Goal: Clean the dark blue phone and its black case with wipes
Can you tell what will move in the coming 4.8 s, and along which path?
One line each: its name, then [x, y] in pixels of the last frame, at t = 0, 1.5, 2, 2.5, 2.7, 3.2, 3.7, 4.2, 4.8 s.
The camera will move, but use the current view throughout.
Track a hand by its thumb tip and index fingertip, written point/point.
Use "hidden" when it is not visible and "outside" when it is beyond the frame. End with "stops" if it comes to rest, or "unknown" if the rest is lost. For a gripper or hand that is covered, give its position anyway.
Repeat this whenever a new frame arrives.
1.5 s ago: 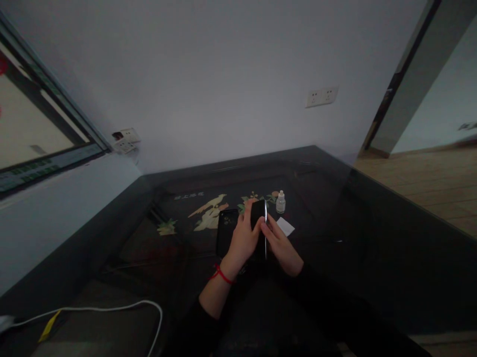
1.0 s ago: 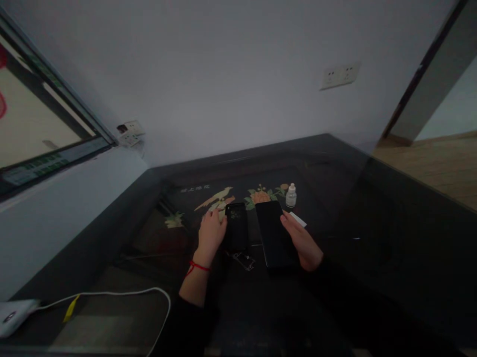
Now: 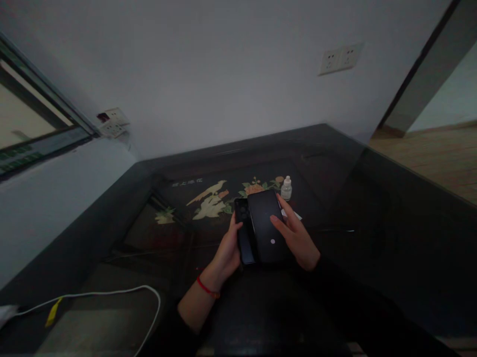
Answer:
dark blue phone: [268, 226] [257, 234] [260, 236] [258, 234] [256, 231] [246, 227] [244, 225] [246, 225] [259, 233]
black phone case: [247, 233] [257, 236] [259, 237] [257, 235] [255, 233] [245, 229] [243, 227] [245, 227] [258, 235]
left hand: [244, 222]/[240, 207] [255, 229]/[234, 211] [260, 231]/[236, 212] [258, 227]/[237, 209] [255, 226]/[234, 208] [241, 219]/[225, 205] [231, 214]/[225, 203] [234, 214]/[229, 204] [247, 220]/[243, 206]
right hand: [271, 213]/[275, 194] [263, 224]/[264, 202] [265, 225]/[268, 203] [263, 224]/[267, 201] [263, 222]/[264, 204] [263, 245]/[257, 210] [262, 247]/[259, 212] [262, 246]/[260, 213] [278, 208]/[272, 199]

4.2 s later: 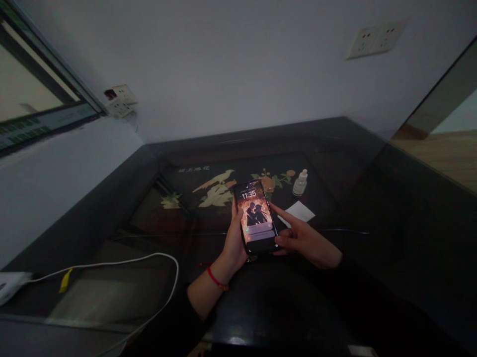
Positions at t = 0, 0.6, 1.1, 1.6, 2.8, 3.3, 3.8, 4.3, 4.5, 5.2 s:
dark blue phone: [256, 217] [269, 227] [279, 238] [280, 239] [258, 223] [259, 221] [262, 216] [265, 214] stops
black phone case: [256, 219] [269, 229] [280, 240] [280, 241] [258, 225] [259, 223] [262, 218] [265, 216] stops
left hand: [245, 206]/[238, 195] [259, 213]/[253, 198] [271, 224]/[263, 204] [272, 225]/[264, 206] [251, 209]/[243, 199] [260, 214]/[245, 198] [261, 206]/[256, 197] [263, 206]/[255, 200] [263, 206]/[255, 200] [277, 240]/[258, 202]
right hand: [272, 240]/[270, 206] [292, 203]/[284, 193] [294, 201]/[287, 213] [294, 201]/[288, 212] [272, 226]/[265, 212] [272, 226]/[267, 210] [276, 217]/[268, 206] [274, 213]/[272, 205] [271, 212]/[272, 207] [305, 217]/[294, 206]

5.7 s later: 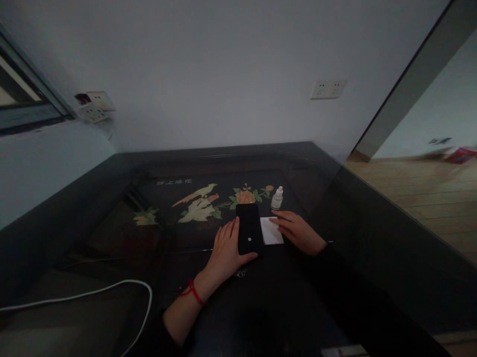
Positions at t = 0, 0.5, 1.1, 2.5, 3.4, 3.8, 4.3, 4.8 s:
small clear bottle: [277, 200] [274, 202] [266, 205] stops
white dropper cap: [280, 189] [276, 192] [267, 195] stops
left hand: [255, 255]/[240, 218] [255, 255]/[240, 219] [249, 239]/[238, 215] [238, 230]/[236, 214] [240, 240]/[239, 216] [241, 236]/[237, 216] [245, 238]/[239, 217] [244, 239]/[240, 218]
right hand: [280, 226]/[270, 219] [273, 205]/[273, 199] [276, 207]/[278, 202] [262, 228]/[261, 218] [263, 231]/[258, 220] stops

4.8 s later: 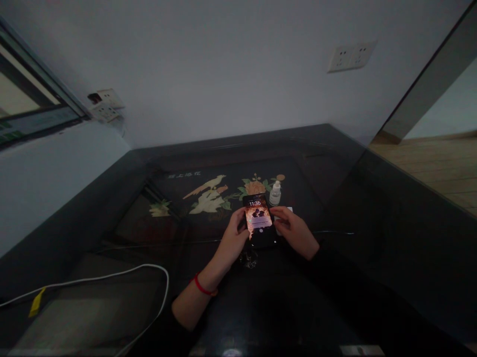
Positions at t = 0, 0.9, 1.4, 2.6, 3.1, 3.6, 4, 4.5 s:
dark blue phone: [259, 220] [259, 221] [259, 220] [258, 215] [249, 220] [250, 223] [248, 222] [250, 229]
black phone case: [259, 222] [259, 223] [258, 222] [258, 216] [249, 221] [250, 223] [248, 220] [250, 227]
left hand: [254, 230]/[249, 209] [247, 227]/[245, 209] [250, 227]/[249, 214] [239, 211]/[234, 208] [230, 210]/[224, 207] [232, 217]/[228, 214] [227, 215]/[223, 217] [230, 212]/[225, 214]
right hand: [275, 222]/[269, 212] [277, 218]/[272, 210] [275, 221]/[270, 211] [283, 212]/[278, 208] [286, 230]/[275, 221] [286, 236]/[278, 229] [284, 237]/[277, 228] [287, 247]/[276, 240]

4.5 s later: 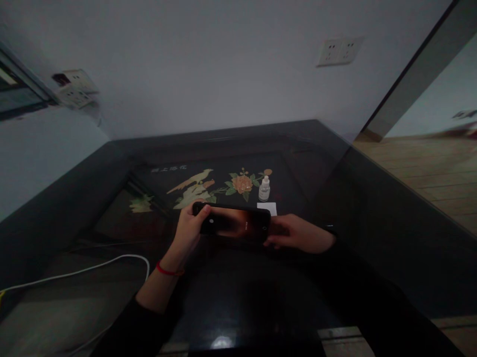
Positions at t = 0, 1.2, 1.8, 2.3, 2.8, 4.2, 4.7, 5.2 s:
dark blue phone: [232, 223] [225, 229] [227, 230] [231, 234] [239, 233] [201, 219] [207, 219] [187, 217]
black phone case: [232, 221] [225, 224] [227, 225] [232, 226] [240, 233] [255, 235] [253, 233] [224, 221]
left hand: [211, 205]/[207, 208] [207, 217]/[204, 217] [208, 221]/[205, 219] [206, 223]/[205, 220] [230, 232]/[234, 201] [203, 202]/[212, 197] [217, 202]/[218, 208] [200, 204]/[201, 196]
right hand: [268, 239]/[258, 233] [268, 238]/[250, 225] [269, 242]/[251, 229] [273, 237]/[250, 223] [267, 227]/[251, 213] [266, 210]/[257, 207] [261, 204]/[248, 203] [217, 195]/[218, 188]

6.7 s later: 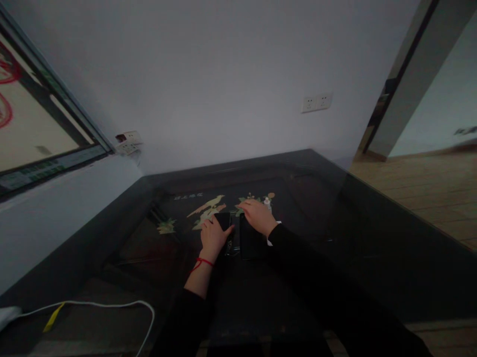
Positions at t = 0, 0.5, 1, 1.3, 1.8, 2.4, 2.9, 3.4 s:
white dropper cap: [267, 200] [267, 199] [267, 198] [266, 196] [266, 195] [277, 215] [279, 199] [268, 190]
left hand: [231, 225]/[212, 218] [269, 210]/[264, 204] [271, 207]/[268, 204] stops
right hand: [243, 210]/[240, 205] [262, 200]/[266, 202] [265, 200]/[264, 198] [266, 199]/[264, 198] [265, 195]/[264, 196] [278, 214]/[278, 215] [280, 196]/[279, 197] [268, 188]/[267, 188]

